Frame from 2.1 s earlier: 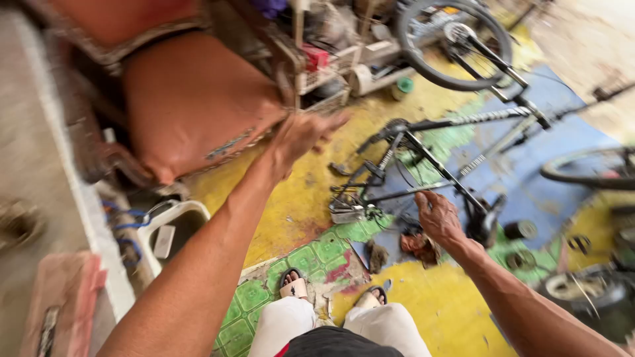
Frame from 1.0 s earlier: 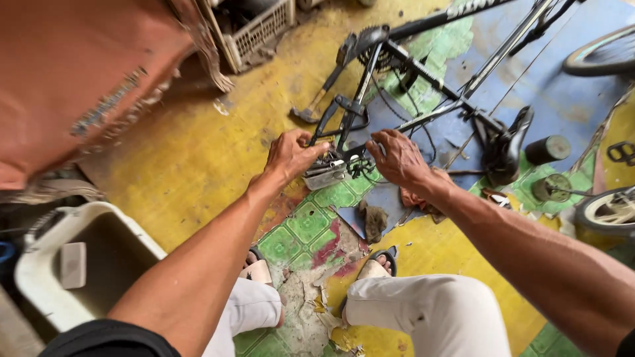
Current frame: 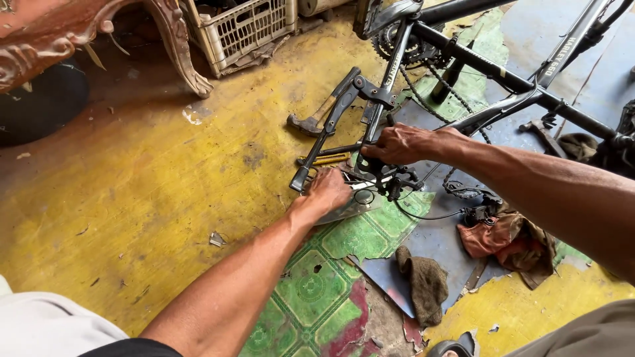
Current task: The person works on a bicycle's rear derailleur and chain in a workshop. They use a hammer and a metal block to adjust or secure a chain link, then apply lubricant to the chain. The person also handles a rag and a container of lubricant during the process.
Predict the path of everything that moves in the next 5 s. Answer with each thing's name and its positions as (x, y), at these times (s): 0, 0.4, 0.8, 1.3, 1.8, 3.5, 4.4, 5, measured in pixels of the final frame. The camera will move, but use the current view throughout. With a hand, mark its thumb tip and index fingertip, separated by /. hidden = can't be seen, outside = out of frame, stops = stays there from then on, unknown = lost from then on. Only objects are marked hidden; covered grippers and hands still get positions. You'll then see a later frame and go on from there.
clear plastic tool box: (347, 201) (348, 202) (345, 205) (344, 224) (343, 226) (342, 237) stops
silver combination wrench: (363, 184) (363, 184) (363, 184) (363, 184) (363, 184) (363, 184) (341, 221) (331, 237)
left hand: (340, 185)/(339, 182) (351, 195)/(339, 187) (377, 212)/(343, 183) (368, 270)/(350, 213) (337, 245)/(354, 217) (312, 186)/(320, 180) (317, 202)/(326, 185) (308, 199)/(324, 186)
right hand: (362, 150)/(394, 164) (363, 148)/(392, 158) (365, 147)/(397, 155) (367, 146)/(401, 153) (366, 146)/(399, 155) (410, 220)/(401, 198) (439, 212)/(399, 209) (362, 237)/(340, 227)

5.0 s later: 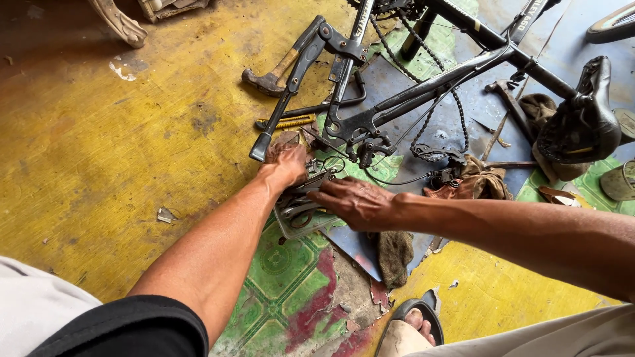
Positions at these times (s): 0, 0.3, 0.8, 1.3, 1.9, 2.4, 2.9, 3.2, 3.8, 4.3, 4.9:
yellow utility knife: (289, 122) (289, 122) (289, 122) (289, 122) (289, 122) (289, 122) (289, 122) (289, 122) (293, 126) (280, 132) (292, 172)
silver combination wrench: (303, 206) (308, 210) (310, 217) stops
left hand: (275, 165)/(292, 150) (278, 169)/(294, 149) (285, 171)/(298, 152) (269, 177)/(281, 162) (307, 221)/(310, 216) (314, 225)/(302, 199) (307, 213)/(298, 207) (273, 176)/(274, 171) (273, 149)/(272, 130) (268, 158)/(264, 149) (283, 183)/(277, 173)
right hand: (334, 204)/(311, 194) (334, 198)/(326, 190) (349, 165)/(358, 151) (338, 165)/(343, 164) (342, 169)/(346, 168) (343, 205)/(333, 177) (333, 220)/(319, 186) (332, 237)/(317, 184) (329, 234)/(307, 196) (330, 237)/(313, 181) (335, 231)/(350, 163)

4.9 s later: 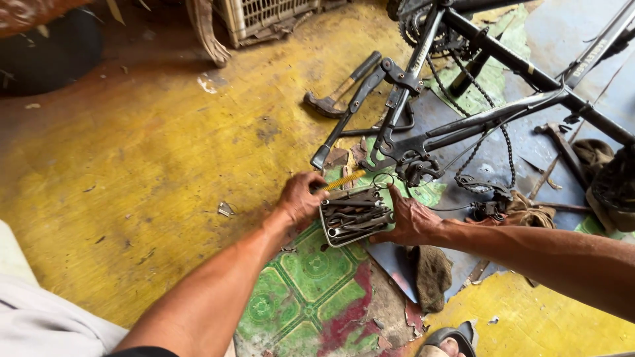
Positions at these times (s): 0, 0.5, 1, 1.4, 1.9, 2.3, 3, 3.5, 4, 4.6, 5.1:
clear plastic tool box: (354, 215) (348, 216) (297, 214) (249, 184) stops
yellow utility knife: (340, 181) (348, 207) (248, 180) stops
black rear derailleur: (488, 200) (488, 200) (488, 200) (488, 200) (488, 200) (488, 200) (480, 208) (448, 228) (421, 231) (424, 223) (423, 218)
bicycle chain: (504, 134) (504, 134) (504, 134) (504, 134) (504, 134) (504, 134) (509, 130) (467, 161) (439, 165) (447, 166) (447, 169)
left hand: (328, 194)/(324, 184) (343, 221)/(331, 199) (273, 203)/(277, 198) (223, 174)/(218, 168) (254, 121)/(250, 104) (406, 98)/(411, 91) (440, 221)/(445, 211) (422, 198)/(403, 194) (394, 208)/(390, 204) (395, 199)/(392, 200) (392, 196)/(388, 196)
right hand: (373, 242)/(392, 182) (365, 246)/(383, 186) (330, 231)/(341, 189) (355, 243)/(356, 228) (471, 192)/(467, 186) (496, 179)/(491, 169) (474, 201)/(463, 187) (440, 217)/(428, 201) (447, 186)/(442, 185) (444, 205)/(441, 213) (454, 199)/(451, 206)

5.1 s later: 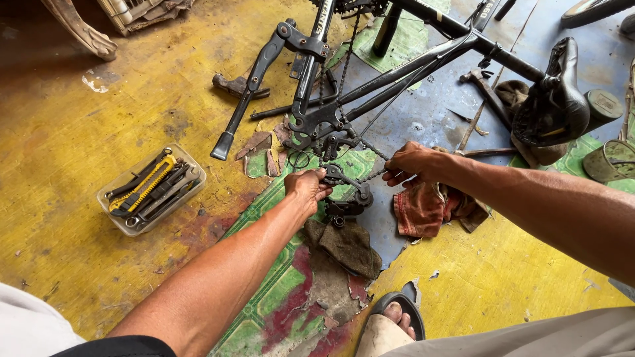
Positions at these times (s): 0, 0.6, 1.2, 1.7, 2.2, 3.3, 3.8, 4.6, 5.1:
black rear derailleur: (346, 191) (352, 199) stops
bicycle chain: (357, 137) (358, 141) (357, 142) (348, 135) (345, 108) (361, 157) stops
left hand: (324, 172)/(322, 172) (335, 177)/(332, 174) (335, 177)/(332, 175) (337, 180)/(329, 175) (303, 185)/(293, 180) (416, 112)/(443, 96) (472, 65)/(480, 52) (533, 52)/(494, 59) (431, 104)/(402, 117)
right hand: (386, 164)/(385, 172) (378, 169)/(378, 176) (367, 166)/(370, 165) (364, 167)/(366, 168) (364, 176)/(371, 175) (399, 165)/(402, 163) (410, 152)/(413, 150) (407, 154)/(410, 152) (406, 157)/(408, 154)

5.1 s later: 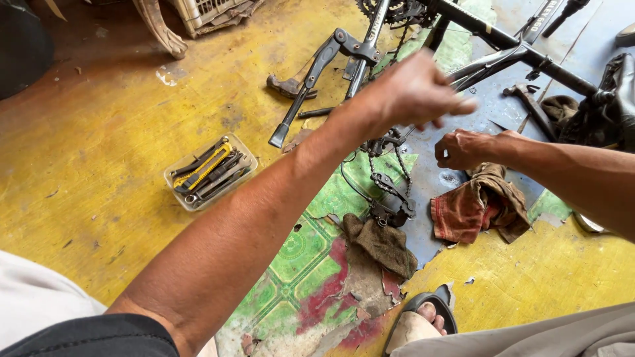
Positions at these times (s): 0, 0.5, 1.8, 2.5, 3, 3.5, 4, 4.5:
left hand: (473, 107)/(444, 118) (432, 134)/(417, 138) (412, 100)/(402, 105) (404, 96)/(395, 99) (403, 98)/(394, 101) (402, 93)/(393, 96) (386, 85)/(378, 90) (381, 86)/(373, 90)
right hand: (440, 165)/(441, 162) (438, 161)/(436, 159) (446, 154)/(451, 155) (448, 150)/(453, 151) (453, 143)/(456, 143) (457, 137)/(461, 136) (463, 134)/(465, 133) (471, 135)/(473, 133)

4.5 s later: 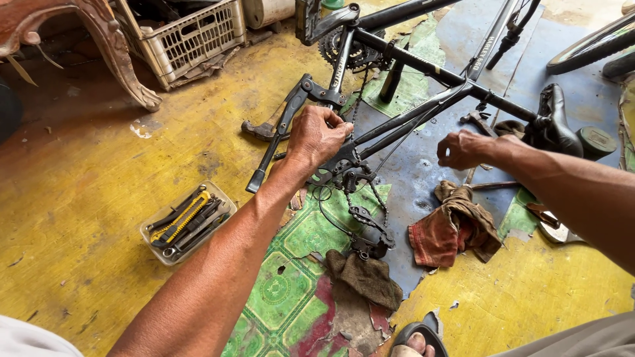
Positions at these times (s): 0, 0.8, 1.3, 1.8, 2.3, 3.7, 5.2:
left hand: (350, 127)/(344, 131) (361, 139)/(353, 143) (361, 134)/(354, 138) (359, 124)/(352, 128) (367, 82)/(355, 94) unknown
right hand: (439, 162)/(440, 160) (446, 198)/(451, 203) (440, 177)/(442, 169) (433, 164)/(435, 159) (467, 119)/(465, 119) unknown

